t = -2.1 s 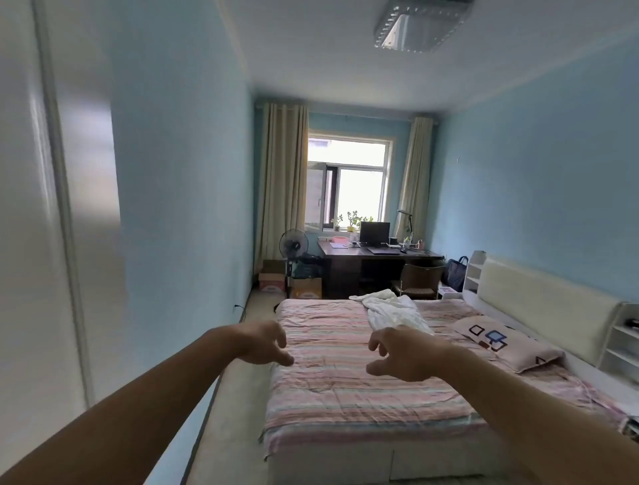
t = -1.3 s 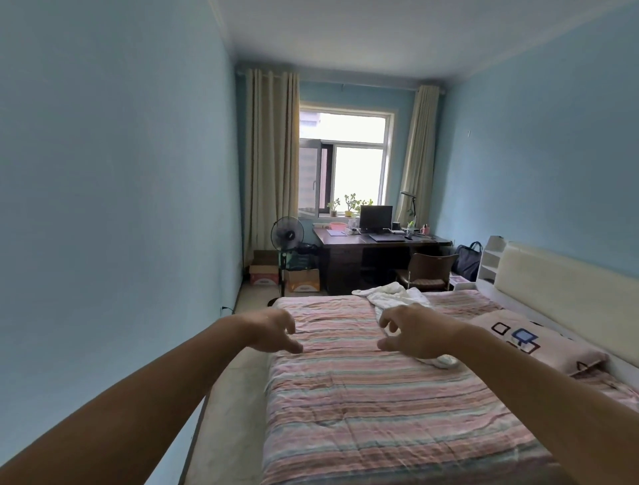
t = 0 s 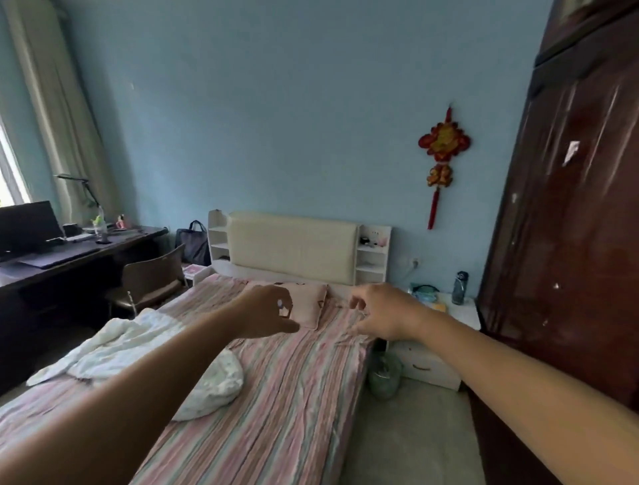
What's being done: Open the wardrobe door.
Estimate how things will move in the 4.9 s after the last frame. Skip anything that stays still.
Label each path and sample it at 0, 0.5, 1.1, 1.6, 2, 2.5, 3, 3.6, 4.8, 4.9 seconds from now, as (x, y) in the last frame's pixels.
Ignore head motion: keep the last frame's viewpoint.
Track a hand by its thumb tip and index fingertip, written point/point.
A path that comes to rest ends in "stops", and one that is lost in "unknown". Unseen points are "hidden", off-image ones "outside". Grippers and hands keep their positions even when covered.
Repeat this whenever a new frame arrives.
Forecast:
plain red-brown wardrobe door: hidden hidden hidden hidden (529, 176) (529, 176) (529, 176) (540, 174) (477, 179) (477, 181)
left hand: (302, 324)/(293, 308) (381, 269)/(375, 259) (411, 236)/(410, 228) (451, 219)/(452, 214) (484, 220)/(489, 217) (524, 225)/(540, 224) (540, 231)/(564, 233) (553, 248)/(569, 233) (465, 271)/(488, 278) (458, 273)/(496, 278)
right hand: (353, 326)/(347, 305) (411, 266)/(410, 256) (433, 235)/(433, 229) (461, 218)/(465, 214) (490, 218)/(496, 216) (523, 220)/(535, 222) (543, 222)/(556, 220) (564, 227)/(573, 225) (486, 230)/(484, 237) (480, 234)/(480, 241)

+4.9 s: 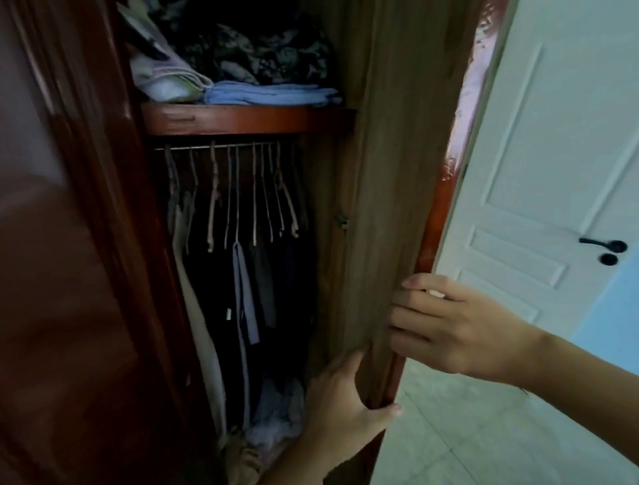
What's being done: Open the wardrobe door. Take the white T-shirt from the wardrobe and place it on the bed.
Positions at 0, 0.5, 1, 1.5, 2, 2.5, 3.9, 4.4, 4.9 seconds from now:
plain red-brown wardrobe door: (404, 210) (484, 214) (492, 208) (322, 175) stops
red-brown wardrobe door with picture sticker: (70, 275) (70, 275) (70, 275) (70, 275) (70, 275) outside hidden hidden outside
left hand: (406, 405)/(368, 343) (508, 360)/(452, 312) (476, 348)/(460, 315) (308, 288)/(310, 269) (129, 257)/(168, 207) (144, 221)/(153, 212) unknown
right hand: (397, 313)/(401, 323) (518, 301)/(481, 290) (518, 302)/(485, 289) (333, 310)/(330, 285) (137, 274)/(171, 234) (137, 280)/(147, 260) unknown

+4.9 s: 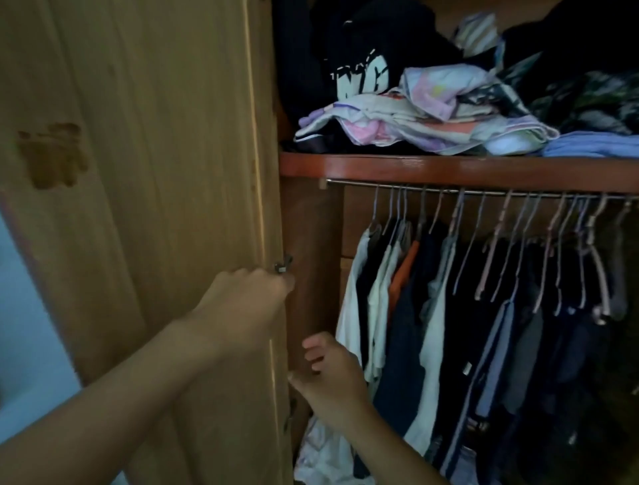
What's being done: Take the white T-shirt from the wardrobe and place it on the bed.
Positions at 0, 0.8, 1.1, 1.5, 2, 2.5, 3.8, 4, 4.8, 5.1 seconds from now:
white T-shirt on a hanger: (347, 325) (347, 325) (347, 325) (339, 315) (338, 296) (366, 312) outside outside hidden hidden
left hand: (273, 301)/(293, 289) (344, 282)/(337, 260) (359, 272)/(348, 259) (352, 276)/(359, 270) (339, 250)/(336, 237) (344, 252)/(337, 222) outside/(624, 336) outside unknown
right hand: (286, 367)/(299, 343) (373, 285)/(377, 286) (356, 250)/(358, 254) (359, 250)/(357, 254) (356, 239)/(361, 245) (402, 267)/(403, 272) outside outside unknown

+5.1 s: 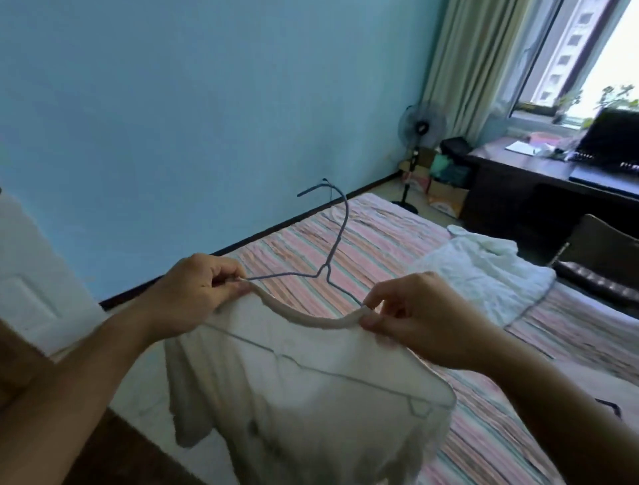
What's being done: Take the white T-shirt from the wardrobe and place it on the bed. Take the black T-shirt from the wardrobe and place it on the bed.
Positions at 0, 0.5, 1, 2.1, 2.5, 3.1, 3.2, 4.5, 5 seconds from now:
white T-shirt on a hanger: (315, 410) (387, 359) (393, 355) (393, 378) (384, 343) (384, 343) (384, 343) hidden hidden
left hand: (251, 283)/(249, 292) (355, 282)/(349, 288) (384, 304)/(381, 304) (396, 345)/(394, 328) (397, 317)/(392, 305) (359, 281)/(352, 268) (350, 279)/(342, 265) unknown
right hand: (359, 315)/(360, 320) (417, 304)/(420, 308) (430, 313)/(434, 321) (421, 345)/(422, 339) (403, 319)/(403, 312) (370, 272)/(372, 258) (359, 271)/(360, 255) unknown

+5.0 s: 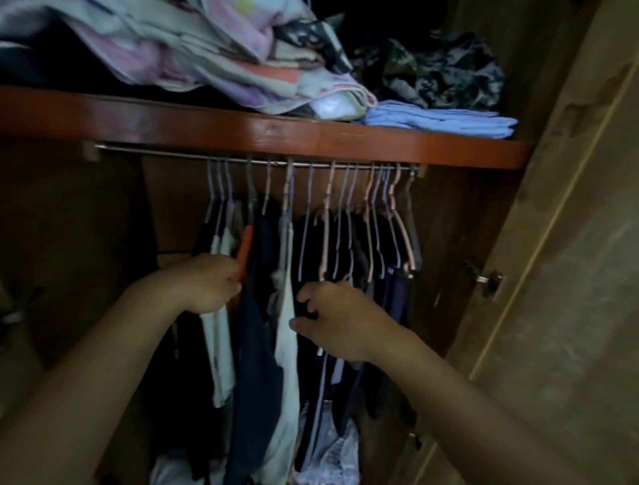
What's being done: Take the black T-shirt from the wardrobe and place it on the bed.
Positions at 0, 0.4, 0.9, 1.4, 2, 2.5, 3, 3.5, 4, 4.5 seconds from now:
black T-shirt on a hanger: (192, 350) (192, 350) (192, 340) (197, 332) (250, 344) (301, 380) (431, 473) outside outside outside
left hand: (241, 282)/(231, 289) (168, 266)/(167, 269) (163, 269)/(157, 264) (172, 270)/(163, 268) (221, 271)/(210, 236) (261, 263)/(258, 240) (398, 318)/(407, 326) (636, 411)/outside outside outside
right hand: (289, 318)/(298, 294) (179, 257)/(194, 258) (199, 257)/(205, 246) (214, 231)/(216, 239) (275, 259)/(282, 271) (384, 306)/(382, 317) (609, 423)/(602, 445) outside unknown

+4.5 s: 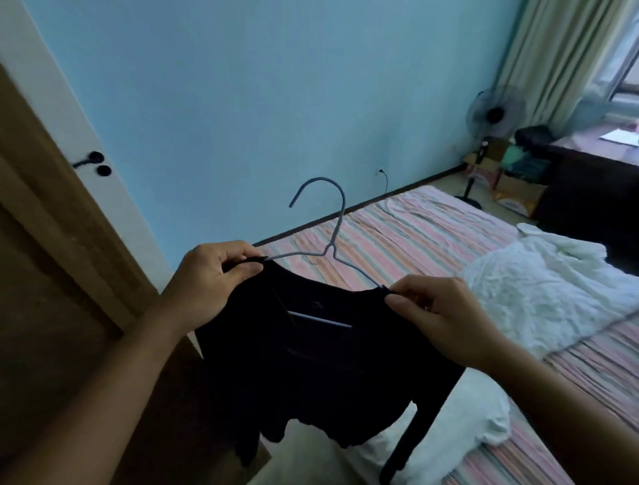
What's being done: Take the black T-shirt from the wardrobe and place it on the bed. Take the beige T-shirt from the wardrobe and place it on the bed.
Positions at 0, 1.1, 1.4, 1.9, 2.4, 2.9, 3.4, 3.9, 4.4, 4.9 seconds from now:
black T-shirt on a hanger: (319, 370) (455, 357) (461, 368) (445, 382) (445, 383) (422, 372) (422, 372) (422, 372) hidden hidden
left hand: (261, 265)/(269, 262) (461, 286)/(458, 285) (463, 304)/(464, 304) (451, 332)/(451, 314) (455, 338)/(455, 322) (455, 310)/(459, 299) (430, 274)/(437, 251) (316, 252)/(310, 218) (116, 314)/(80, 276) unknown
right hand: (387, 297)/(383, 302) (520, 334)/(522, 336) (518, 338)/(516, 342) (489, 357)/(494, 349) (479, 350)/(488, 342) (475, 309)/(478, 303) (444, 273)/(443, 261) (334, 249)/(336, 237) (135, 296)/(122, 272) outside

